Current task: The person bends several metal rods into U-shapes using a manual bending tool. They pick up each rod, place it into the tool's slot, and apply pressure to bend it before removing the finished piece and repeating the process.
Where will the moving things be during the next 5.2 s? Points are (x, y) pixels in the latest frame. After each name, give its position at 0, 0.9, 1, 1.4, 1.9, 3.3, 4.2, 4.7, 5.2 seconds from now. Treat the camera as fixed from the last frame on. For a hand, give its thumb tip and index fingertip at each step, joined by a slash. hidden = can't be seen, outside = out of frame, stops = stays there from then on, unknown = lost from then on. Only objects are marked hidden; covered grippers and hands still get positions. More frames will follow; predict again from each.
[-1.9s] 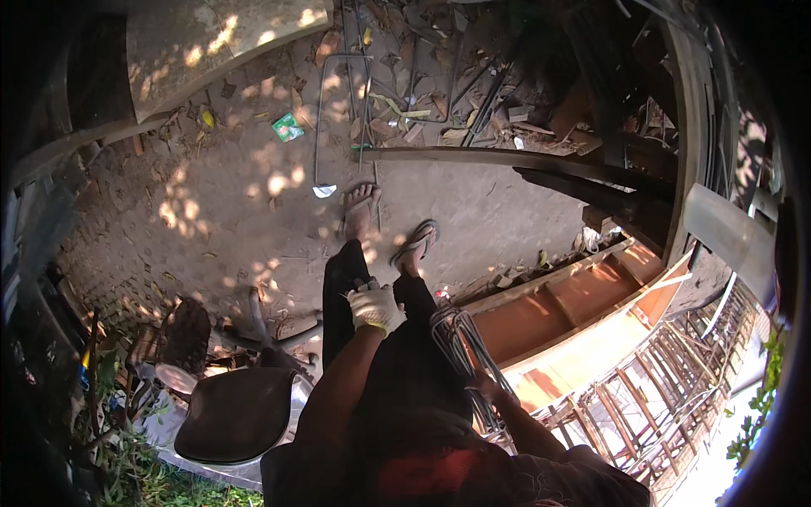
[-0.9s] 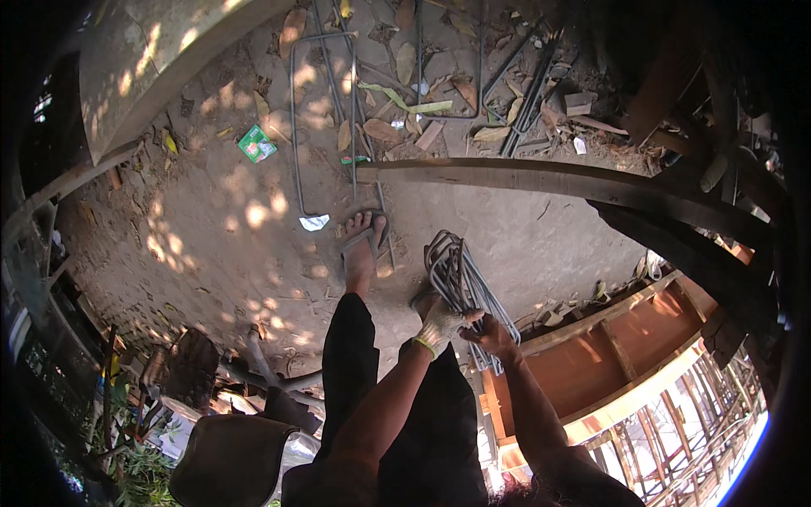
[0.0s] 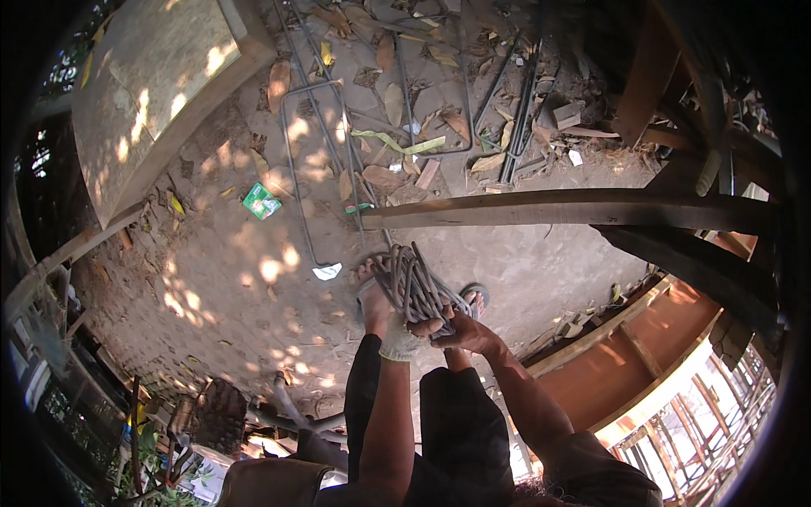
bundle of bent rebar loops: (416, 289) (430, 294) (433, 293) (426, 293) (419, 297) stops
dark U-shaped steel rod: (522, 114) (522, 114) (522, 114) (522, 114) (522, 107) (516, 314) (543, 135) (469, 109) (469, 109)
left hand: (425, 310)/(431, 284) (459, 323)/(455, 307) (462, 327)/(458, 309) (444, 320)/(447, 306) (440, 321)/(441, 308) (445, 317)/(442, 302) (376, 267)/(390, 251) (382, 267)/(397, 251) (385, 270)/(401, 256)
right hand: (437, 345)/(431, 318) (465, 186)/(460, 158) (469, 191)/(469, 162) (468, 217)/(471, 199) (488, 167)/(499, 145) (536, 367)/(550, 380) (598, 190)/(573, 205) (473, 182)/(454, 170) (489, 193)/(505, 182)

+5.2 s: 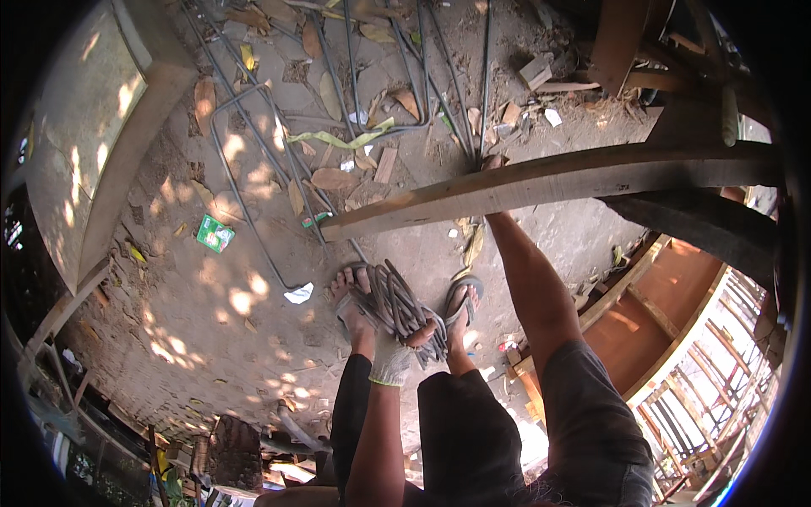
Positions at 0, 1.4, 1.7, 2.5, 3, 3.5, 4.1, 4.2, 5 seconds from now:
bundle of bent rebar loops: (400, 308) (423, 298) (476, 377) hidden hidden hidden (650, 440) (647, 439) (645, 408)
left hand: (354, 287)/(371, 266) (455, 322)/(444, 299) (501, 388)/(494, 356) unknown
right hand: (467, 171)/(482, 156) (541, 243)/(549, 229) (549, 425)/(550, 405) unknown

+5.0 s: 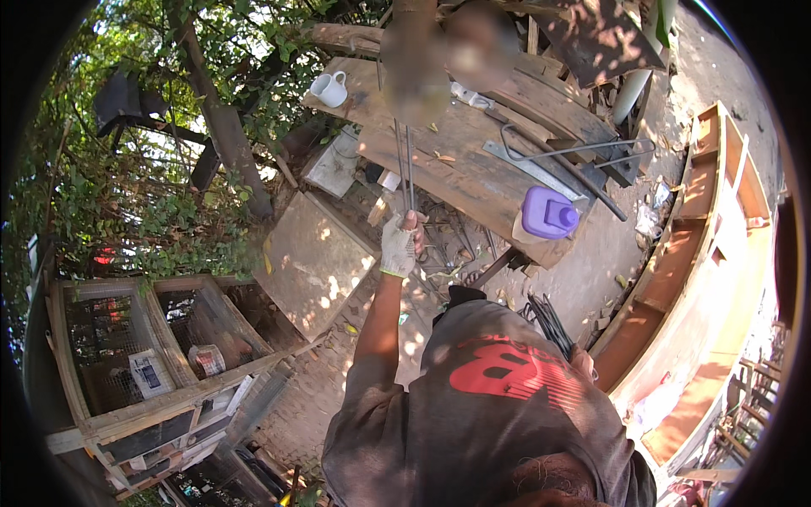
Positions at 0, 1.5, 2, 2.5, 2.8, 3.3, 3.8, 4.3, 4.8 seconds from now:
bundle of bent rebar loops: (554, 327) (388, 140) (388, 137) (395, 147) stops
bent steel rod with hooked ends: (409, 171) (314, 300) (337, 226) (358, 217) (413, 171) (559, 155) (645, 175) (653, 205) (641, 207)
bent steel rod with hooked ends: (402, 171) (310, 297) (333, 226) (349, 219) (409, 171) (423, 171) (433, 135) (435, 142) (461, 174)
left hand: (413, 212)/(421, 219) (368, 356)/(374, 354) (376, 296)/(386, 299) (390, 299)/(404, 301) (427, 269)/(430, 268) (432, 210)/(436, 213) (457, 158)/(458, 158) (450, 171)/(454, 173) (468, 233)/(462, 220)
right hand: (572, 354)/(574, 355) (403, 145)/(429, 126) (411, 148)/(435, 128) (375, 212)/(376, 199) (407, 213)/(401, 203) (533, 203)/(514, 185) (631, 214)/(618, 183) (632, 234)/(629, 206) (644, 217)/(638, 199)

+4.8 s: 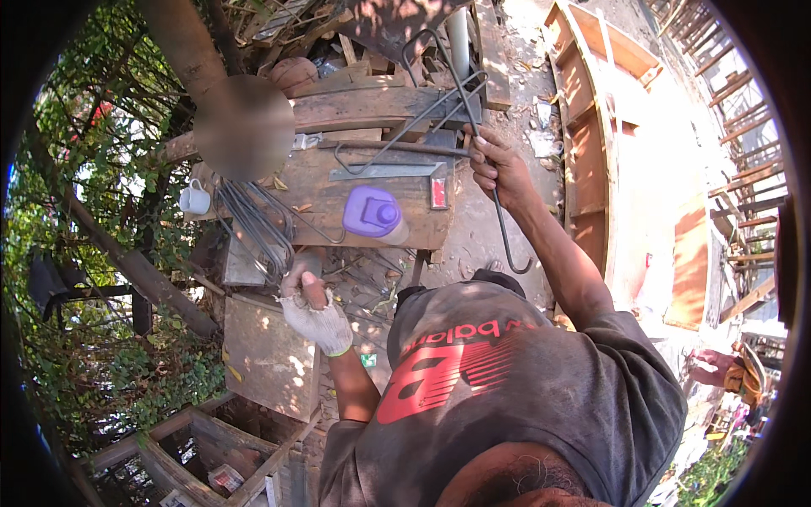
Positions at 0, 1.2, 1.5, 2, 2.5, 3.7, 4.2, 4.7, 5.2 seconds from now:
bent steel rod with hooked ends: (476, 137) (435, 157) (416, 153) (411, 142) (431, 162) (421, 98) (388, 90) (386, 107) (385, 113)
steel rod bent into a loop: (412, 127) (409, 130) (406, 97) (423, 86) (406, 90) (412, 86) stops
left hand: (315, 272)/(310, 263) (454, 150)/(468, 152) (438, 140)/(453, 142) (421, 136)/(438, 136) (415, 161)/(433, 161) (360, 113)/(376, 104) (364, 128)/(364, 136) (383, 93)/(388, 107) (380, 105)/(387, 115)
right hand: (479, 144)/(465, 131) (466, 87)/(451, 83) (492, 93)/(483, 88) (475, 98)/(479, 91) (449, 104)/(454, 97) (492, 81)/(484, 96) (470, 99)/(465, 107) (476, 121)/(453, 101) (474, 134)/(463, 115)

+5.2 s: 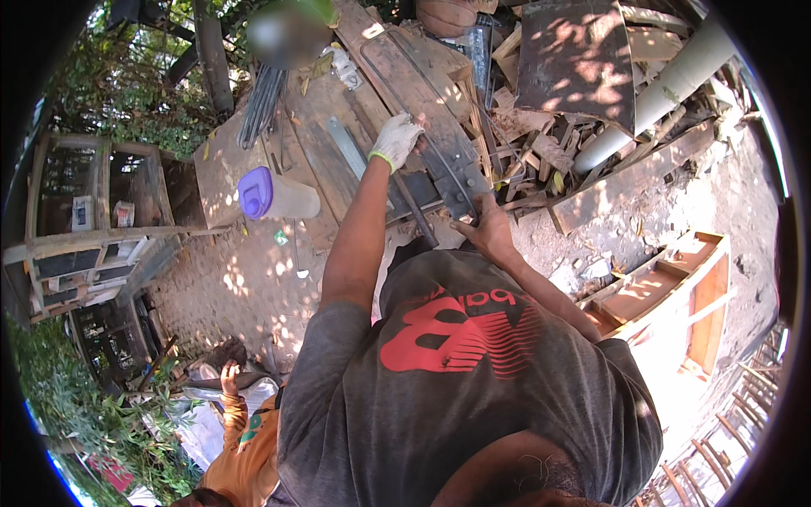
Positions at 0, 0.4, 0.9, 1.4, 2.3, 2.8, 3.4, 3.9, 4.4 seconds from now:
bent steel rod with hooked ends: (416, 124) (417, 116) (436, 106) (471, 114) (478, 109) (458, 108) (454, 115) stops
left hand: (422, 113)/(423, 125) (426, 98)/(420, 114) (445, 96)/(434, 109) (486, 93)/(469, 100) (489, 93)/(473, 95) (467, 102)/(455, 100) (462, 109)/(450, 103) (463, 115)/(451, 106) (459, 117)/(448, 111)
right hand: (455, 221)/(474, 198) (471, 206)/(475, 197) (481, 197)/(479, 200) (476, 200)/(472, 210) (491, 196)/(489, 200) (487, 190)/(486, 194) (485, 194)/(484, 199) (481, 214)/(487, 196) (480, 217)/(486, 194)

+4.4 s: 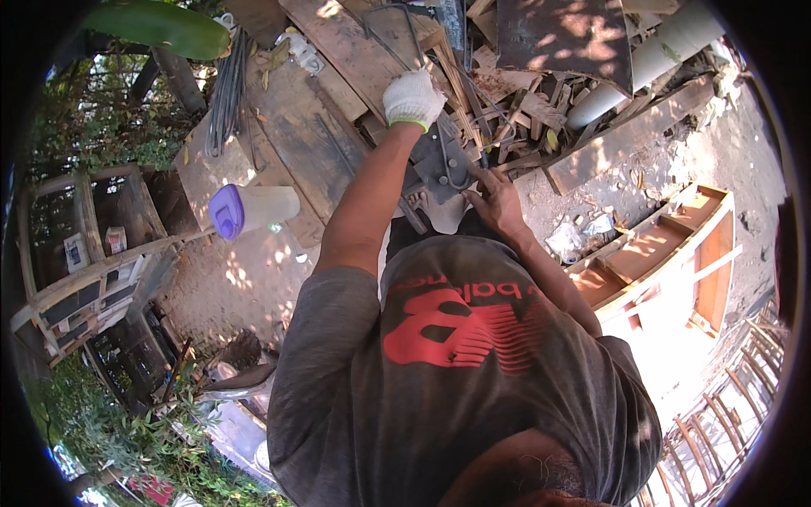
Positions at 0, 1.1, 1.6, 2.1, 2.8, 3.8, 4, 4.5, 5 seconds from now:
metal bending lever: (403, 207) (433, 266) (490, 253) (446, 260) (407, 247) (494, 246) (495, 256) (486, 265) (483, 271)
left hand: (435, 89)/(421, 83) (446, 87)/(432, 69) (445, 85)/(429, 73) (446, 85)/(427, 72) (445, 85)/(428, 71) (443, 88)/(422, 76) stops
right hand: (467, 197)/(472, 171) (450, 323)/(460, 327) (492, 316)/(499, 317) (416, 324)/(418, 321) (361, 280)/(359, 282) (496, 307)/(497, 307) (505, 310)/(502, 305) (490, 316)/(490, 321) (485, 337)/(473, 325)

